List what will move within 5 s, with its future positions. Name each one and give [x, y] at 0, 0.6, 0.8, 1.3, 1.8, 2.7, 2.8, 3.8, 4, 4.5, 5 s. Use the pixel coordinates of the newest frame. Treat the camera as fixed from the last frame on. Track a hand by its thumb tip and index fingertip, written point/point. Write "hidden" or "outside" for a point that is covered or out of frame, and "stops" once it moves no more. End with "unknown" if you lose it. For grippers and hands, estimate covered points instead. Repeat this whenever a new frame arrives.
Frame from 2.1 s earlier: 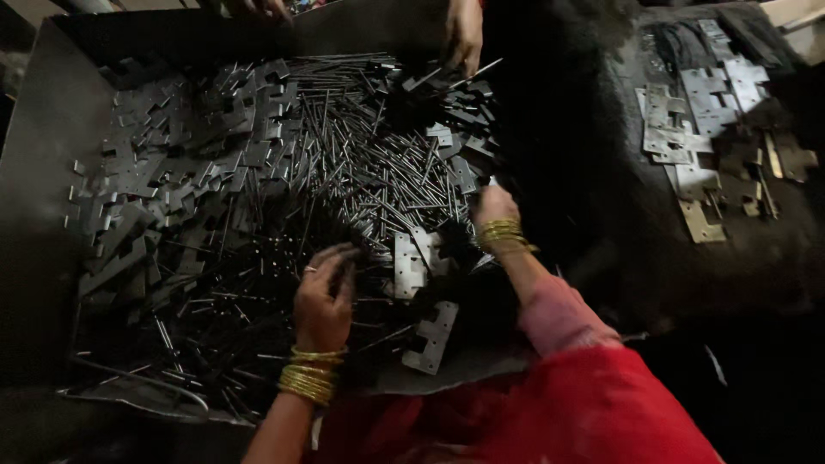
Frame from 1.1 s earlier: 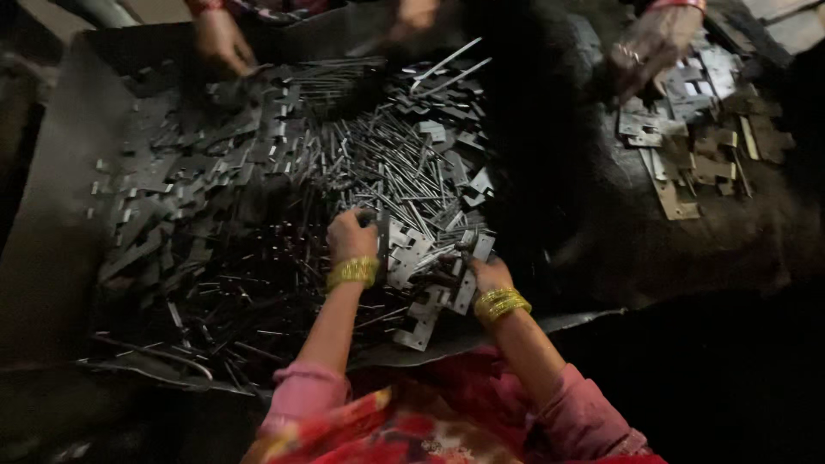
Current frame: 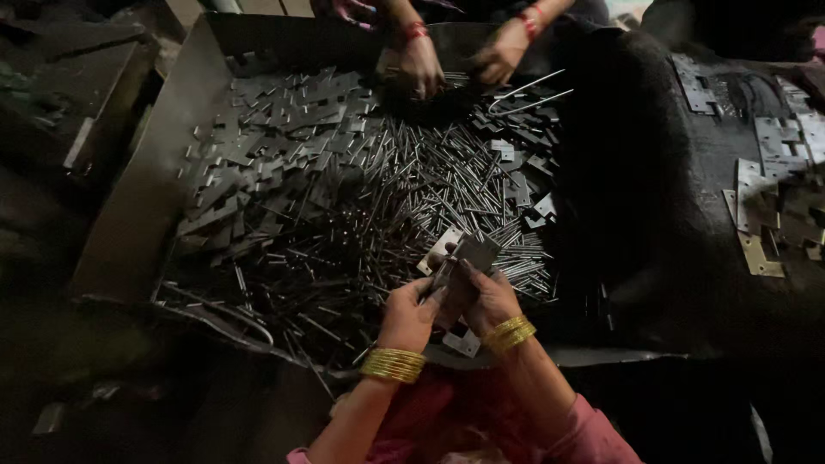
notched steel hinge leaf: [473, 262] [370, 281] [266, 360] hidden hidden hidden hidden hidden hidden hidden hidden
notched steel hinge leaf: [445, 281] [342, 304] [240, 380] [305, 339] [361, 304] [408, 311] [395, 322] hidden hidden hidden hidden
notched steel hinge leaf: hidden hidden hidden hidden [572, 198] [465, 253] [424, 313] [674, 208] [739, 180] [739, 180] hidden
notched steel hinge leaf: hidden hidden hidden hidden hidden hidden hidden [272, 208] [395, 236] [447, 265] hidden
left hand: [446, 293]/[447, 285] [330, 313]/[317, 307] [200, 395]/[187, 392] [216, 390]/[209, 382] [330, 309]/[325, 293] [387, 318]/[389, 304] [375, 319]/[378, 304] [258, 236]/[244, 237] [347, 257]/[347, 264] [431, 282]/[434, 273] [442, 255]/[440, 263]
right hand: [468, 264]/[461, 260] [398, 262]/[370, 285] [289, 322]/[279, 350] [459, 222]/[471, 218] [558, 196]/[549, 193] [428, 284]/[425, 250] [424, 316]/[414, 296] [749, 164]/[795, 164] [585, 241]/[573, 218] [502, 222]/[501, 219] [528, 228]/[529, 218]

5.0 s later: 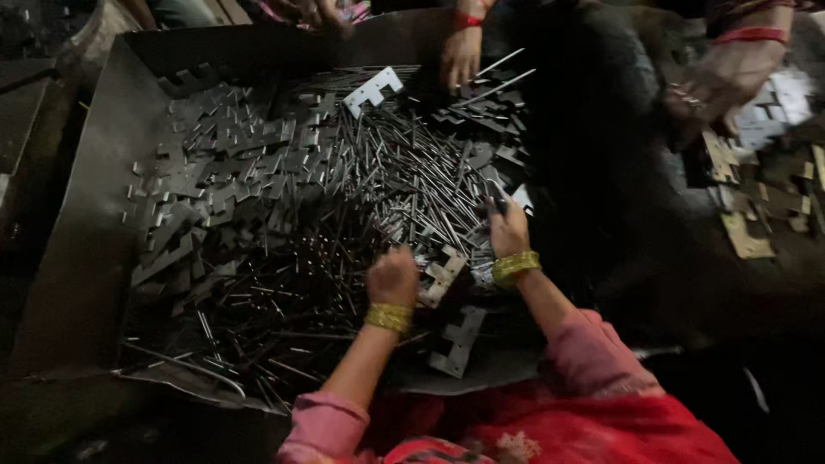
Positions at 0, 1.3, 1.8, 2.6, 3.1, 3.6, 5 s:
notched steel hinge leaf: [496, 201] [529, 283] [590, 231] [696, 142] hidden hidden hidden
shiny steel hinge leaf: [442, 276] [456, 264] [410, 270] [388, 321] hidden hidden hidden
notched steel hinge leaf: hidden hidden hidden [453, 280] [553, 236] [566, 280] [415, 389]
notched steel hinge leaf: hidden hidden hidden hidden hidden [512, 197] [387, 383]
left hand: [407, 256]/[405, 265] [449, 274]/[434, 258] [398, 266]/[392, 255] [402, 318]/[396, 314] [472, 268]/[466, 262] [495, 207]/[488, 208] [383, 392]/[387, 366]
right hand: [494, 214]/[494, 202] [549, 309]/[555, 286] [706, 121]/[761, 111] [464, 277]/[463, 275] [554, 249]/[546, 232] [567, 260]/[561, 258] [428, 382]/[413, 349]

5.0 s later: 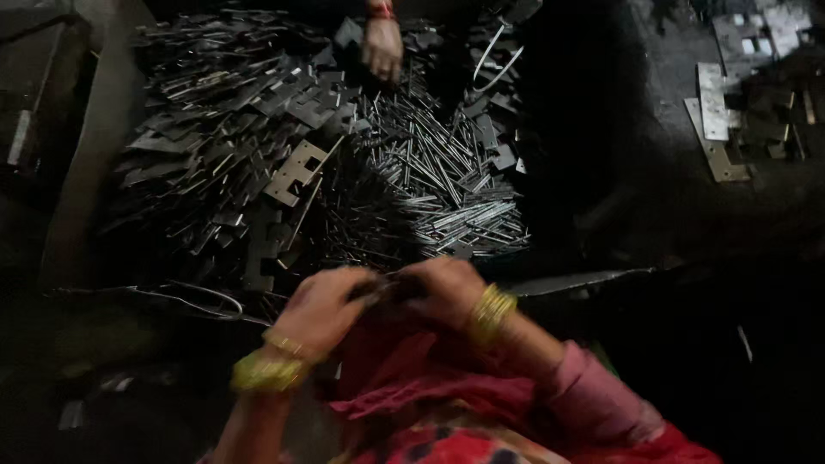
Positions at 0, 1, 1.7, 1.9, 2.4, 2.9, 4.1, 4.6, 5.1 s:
notched steel hinge leaf: [397, 286] [686, 100] [686, 100] [686, 100] [686, 100] hidden hidden hidden hidden
notched steel hinge leaf: [374, 289] [451, 244] [432, 209] hidden hidden hidden hidden hidden hidden
dark steel hinge leaf: hidden hidden hidden [542, 138] [649, 286] [648, 326] [639, 333] [561, 289] [483, 248]
notched steel hinge leaf: hidden hidden hidden hidden hidden hidden hidden [400, 195] [419, 211]
left hand: [370, 295]/[375, 275] [441, 246]/[440, 237] [444, 206]/[446, 205] [499, 169]/[498, 163] [529, 164]/[514, 162] [530, 168]/[515, 158] [474, 207]/[467, 193] [381, 199]/[371, 199] [404, 199]/[398, 180]
right hand: [412, 295]/[400, 266] [523, 204]/[518, 193] [517, 196]/[520, 195] [552, 164]/[557, 163] [623, 298]/[605, 295] [647, 321]/[627, 310] [638, 316]/[616, 299] [559, 265]/[546, 256] [482, 234]/[475, 231]

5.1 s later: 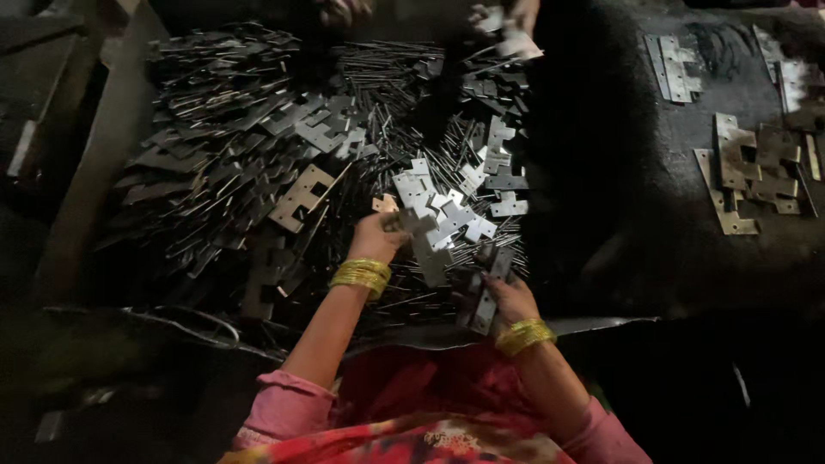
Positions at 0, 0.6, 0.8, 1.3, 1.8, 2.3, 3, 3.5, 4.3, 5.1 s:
dark steel hinge leaf: [489, 290] [509, 289] [494, 295] [464, 265] [469, 281] [739, 160] [710, 157] [710, 157] hidden hidden
notched steel hinge leaf: [424, 247] [404, 247] [416, 240] [439, 290] [420, 256] [397, 217] [401, 303] hidden hidden hidden
notched steel hinge leaf: hidden hidden hidden hidden hidden hidden hidden [540, 242] [526, 272] [414, 306]
notched steel hinge leaf: hidden hidden hidden hidden hidden hidden hidden hidden [466, 237] [403, 296]
left hand: [410, 236]/[405, 215] [407, 264]/[400, 228] [415, 246]/[402, 219] [447, 295]/[441, 273] [315, 251]/[310, 260] [387, 243]/[385, 230] [405, 304]/[402, 294] [444, 240]/[443, 243] [469, 232]/[468, 226] [405, 307]/[408, 281]
right hand: [487, 274]/[480, 269] [503, 265]/[498, 259] [503, 258]/[485, 257] [466, 263]/[467, 251] [494, 289]/[492, 276] [717, 174]/[763, 168] [484, 245]/[489, 241] [508, 257]/[509, 242] [519, 251]/[515, 244] [448, 302]/[435, 270]

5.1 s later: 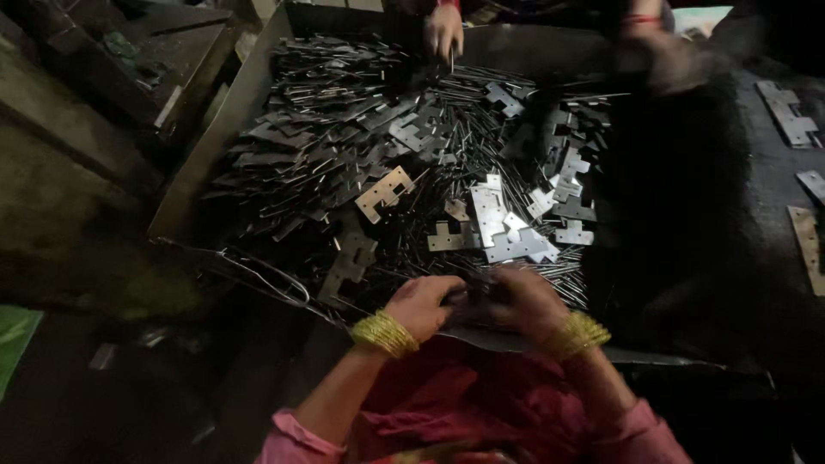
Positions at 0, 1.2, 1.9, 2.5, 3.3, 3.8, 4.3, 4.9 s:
notched steel hinge leaf: [480, 296] [755, 201] [795, 210] [795, 210] hidden hidden hidden hidden
notched steel hinge leaf: [455, 296] [424, 245] [489, 252] hidden hidden hidden hidden hidden
notched steel hinge leaf: hidden hidden hidden [554, 275] [590, 270] [567, 289] [534, 270] [824, 220]
notched steel hinge leaf: hidden hidden hidden hidden [487, 255] [553, 271] [485, 291] hidden
left hand: [457, 306]/[462, 284] [398, 248]/[400, 244] [472, 267]/[473, 260] [502, 267]/[503, 252] [476, 263]/[482, 250] [562, 256]/[563, 254] [473, 297]/[476, 286] [367, 209]/[361, 208]
right hand: [497, 312]/[488, 279] [741, 226]/[769, 230] [682, 220]/[684, 211] [550, 293]/[535, 282] [579, 260]/[576, 263] [592, 277]/[564, 268] [514, 272]/[528, 249] [801, 250]/outside

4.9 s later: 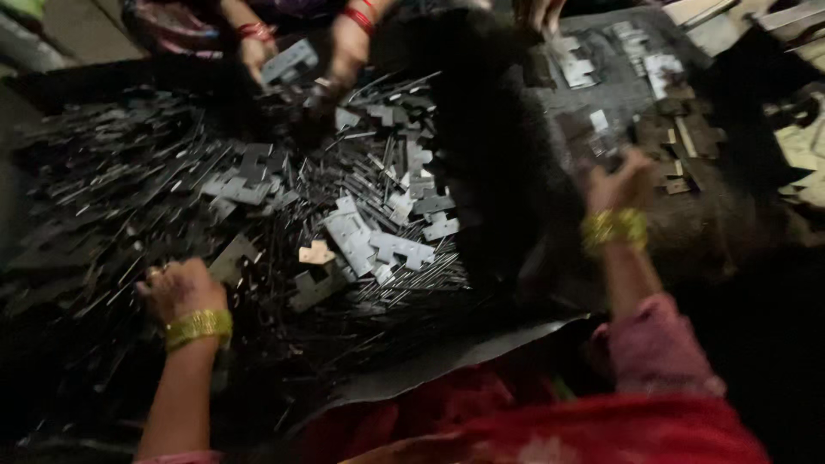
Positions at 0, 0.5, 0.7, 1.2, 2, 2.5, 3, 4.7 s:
notched steel hinge leaf: [601, 139] [577, 150] stops
shiny steel hinge leaf: [402, 249] [402, 249] [388, 252] [430, 250] [425, 295] [387, 312] [380, 330] [385, 309]
left hand: [215, 277]/[209, 278] [369, 310]/[364, 297] [330, 273]/[328, 259] [382, 260]/[377, 241] [419, 266]/[424, 252] [360, 337]/[336, 308] [363, 354]/[368, 329] [367, 334]/[362, 320]
right hand: [598, 166]/[629, 148] [394, 319]/[374, 306] [414, 272]/[416, 257] [434, 250]/[427, 246] [446, 250]/[422, 259] [400, 283]/[383, 286] [405, 279]/[380, 290] [402, 297]/[392, 305]

